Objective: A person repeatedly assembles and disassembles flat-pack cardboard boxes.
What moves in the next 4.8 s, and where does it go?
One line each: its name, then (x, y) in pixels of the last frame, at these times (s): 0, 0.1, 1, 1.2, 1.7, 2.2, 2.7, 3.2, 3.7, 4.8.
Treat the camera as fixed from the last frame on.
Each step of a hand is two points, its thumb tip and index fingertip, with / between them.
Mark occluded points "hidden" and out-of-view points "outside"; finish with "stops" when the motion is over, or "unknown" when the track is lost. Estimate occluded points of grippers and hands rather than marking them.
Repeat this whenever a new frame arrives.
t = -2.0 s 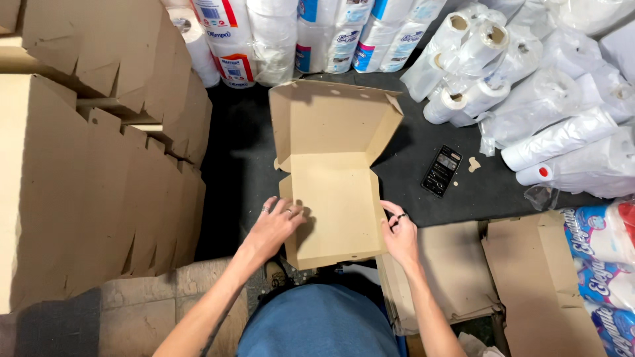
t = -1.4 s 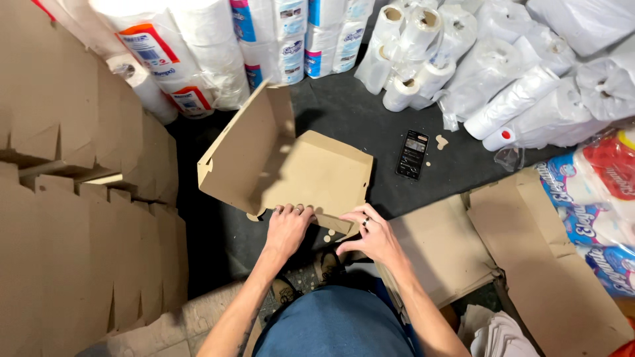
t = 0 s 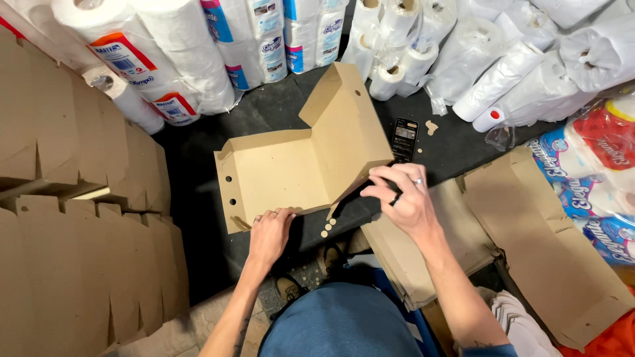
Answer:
brown cardboard pizza box: (310, 159) (307, 159) (301, 158) (293, 159) (295, 150) (296, 146) (301, 146) (299, 139) stops
left hand: (295, 215)/(292, 216) (296, 214)/(294, 216) (294, 213)/(293, 215) (294, 214)/(293, 215) (266, 250)/(269, 226) (307, 240)/(318, 226) (313, 215)/(309, 217) (312, 213)/(311, 215) (288, 227)/(288, 205) (275, 216)/(277, 214)
right hand: (373, 177)/(364, 191) (357, 203)/(357, 210) (324, 204)/(327, 208) (319, 206)/(326, 215) (330, 198)/(338, 204) (319, 238)/(304, 211) (335, 230)/(341, 229) (325, 222)/(324, 223) (327, 218)/(326, 219) (300, 207)/(301, 208)

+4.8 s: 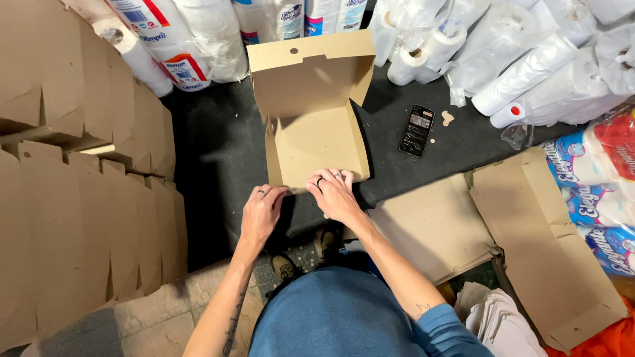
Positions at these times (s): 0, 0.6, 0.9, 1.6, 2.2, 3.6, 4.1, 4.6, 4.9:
brown cardboard pizza box: (313, 114) (313, 113) (315, 112) (312, 115) (314, 148) (312, 151) stops
left hand: (283, 194)/(285, 192) (288, 194)/(290, 192) (295, 193)/(292, 188) (281, 197)/(279, 197) (275, 200)/(278, 194) (278, 182)/(271, 179) (280, 187)/(269, 183) (277, 176)/(267, 179) (279, 180)/(270, 181)
right hand: (309, 187)/(310, 188) (304, 189)/(307, 187) (304, 189)/(306, 188) (352, 123)/(364, 102) (345, 161)/(359, 128) (346, 185)/(350, 170) (357, 177)/(369, 163) (345, 180)/(360, 163) (341, 183)/(356, 168)

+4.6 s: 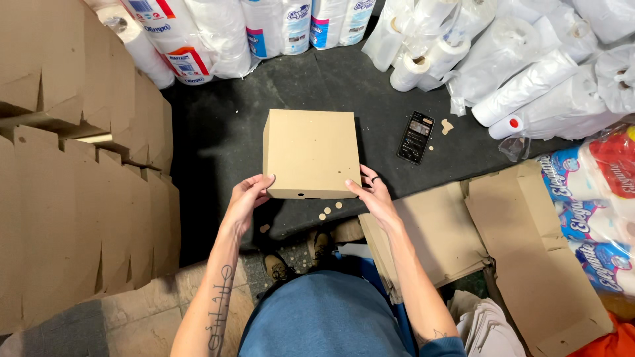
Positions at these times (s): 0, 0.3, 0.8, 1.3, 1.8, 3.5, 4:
brown cardboard pizza box: (312, 154) (310, 153) (297, 158) (161, 278) outside hidden hidden
left hand: (275, 175)/(265, 177) (277, 179)/(268, 179) (256, 205)/(243, 186) (203, 253)/(227, 242) (144, 304)/(150, 310) outside (276, 256)/(281, 247)
right hand: (344, 182)/(359, 167) (339, 185)/(355, 171) (340, 204)/(352, 173) (252, 298)/(224, 273) (15, 316)/(51, 247) (339, 216)/(341, 209) (464, 218)/(468, 221)

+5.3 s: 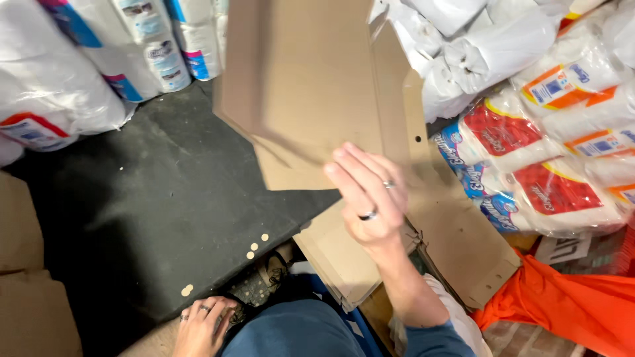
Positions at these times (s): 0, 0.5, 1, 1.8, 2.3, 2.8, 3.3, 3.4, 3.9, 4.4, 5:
brown cardboard pizza box blank: (322, 99) (154, 206) (169, 208) (170, 209) (169, 201) (175, 202) (191, 194) (190, 191) (200, 206) (165, 225) (148, 232)
left hand: (233, 312)/(234, 306) (211, 331)/(211, 319) (210, 272)/(210, 258) (227, 225)/(219, 222) (228, 221)/(220, 221) (229, 223)/(228, 226) (230, 224)/(222, 236) (229, 225)/(223, 227) (223, 283)/(225, 276) (161, 311)/(158, 305) (172, 288)/(164, 290)
right hand: (361, 184)/(329, 167) (180, 242)/(137, 245) (257, 229)/(252, 215) (246, 228)/(248, 226) (248, 225)/(242, 218) (250, 218)/(244, 207) (238, 225)/(241, 223) (247, 226)/(247, 228) (272, 221)/(269, 223) (202, 294)/(192, 278) (185, 272)/(187, 270)

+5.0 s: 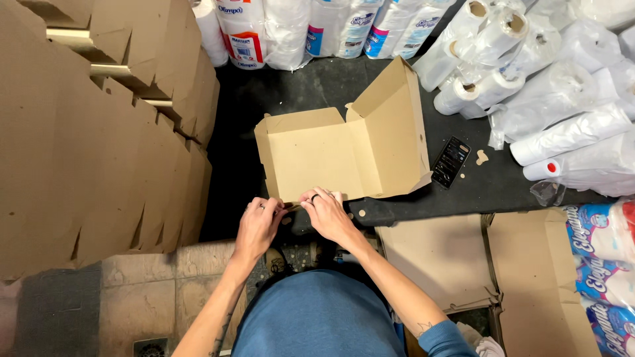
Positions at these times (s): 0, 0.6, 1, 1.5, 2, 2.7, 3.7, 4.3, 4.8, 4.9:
brown cardboard pizza box blank: (355, 149) (356, 148) (365, 147) (329, 153) (322, 128) (330, 135) (352, 149) stops
left hand: (286, 211)/(280, 209) (284, 224)/(285, 197) (307, 230)/(304, 233) (321, 255)/(319, 227) (334, 211)/(328, 211) (367, 207)/(362, 208) (318, 196)/(317, 194) (320, 191)/(315, 194) stops
right hand: (301, 204)/(300, 203) (308, 208)/(301, 201) (324, 225)/(351, 215) (385, 226)/(383, 195) (383, 187)/(384, 177) (389, 220)/(388, 217) (409, 212)/(399, 215) (350, 197)/(354, 200) (347, 195)/(350, 199) (345, 194)/(346, 198)

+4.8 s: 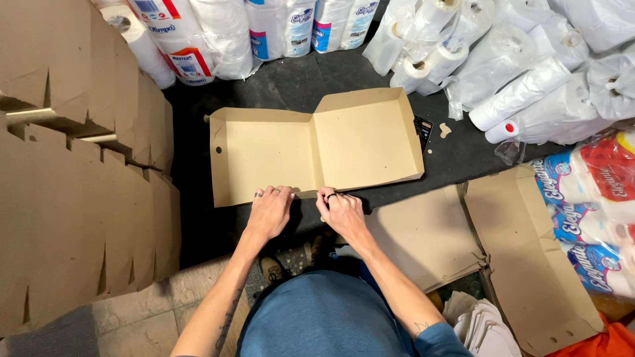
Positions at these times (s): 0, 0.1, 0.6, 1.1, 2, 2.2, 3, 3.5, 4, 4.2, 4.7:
brown cardboard pizza box blank: (316, 149) (316, 149) (310, 145) (308, 139) (299, 125) (297, 122) (295, 119) stops
left hand: (292, 197)/(291, 198) (292, 196)/(291, 197) (292, 196)/(291, 195) (274, 209)/(278, 198) (294, 213)/(290, 211) (299, 208)/(295, 210) (298, 208)/(294, 211) (277, 240)/(288, 201) (276, 214)/(275, 213) (281, 211)/(280, 211) (288, 210)/(284, 203)
right hand: (320, 195)/(324, 199) (317, 195)/(319, 198) (316, 198)/(314, 199) (323, 191)/(326, 194) (317, 219)/(319, 219) (319, 216)/(318, 215) (305, 212)/(308, 208) (351, 188)/(356, 190) (298, 208)/(300, 205) (298, 206)/(297, 205) (296, 207)/(295, 205)

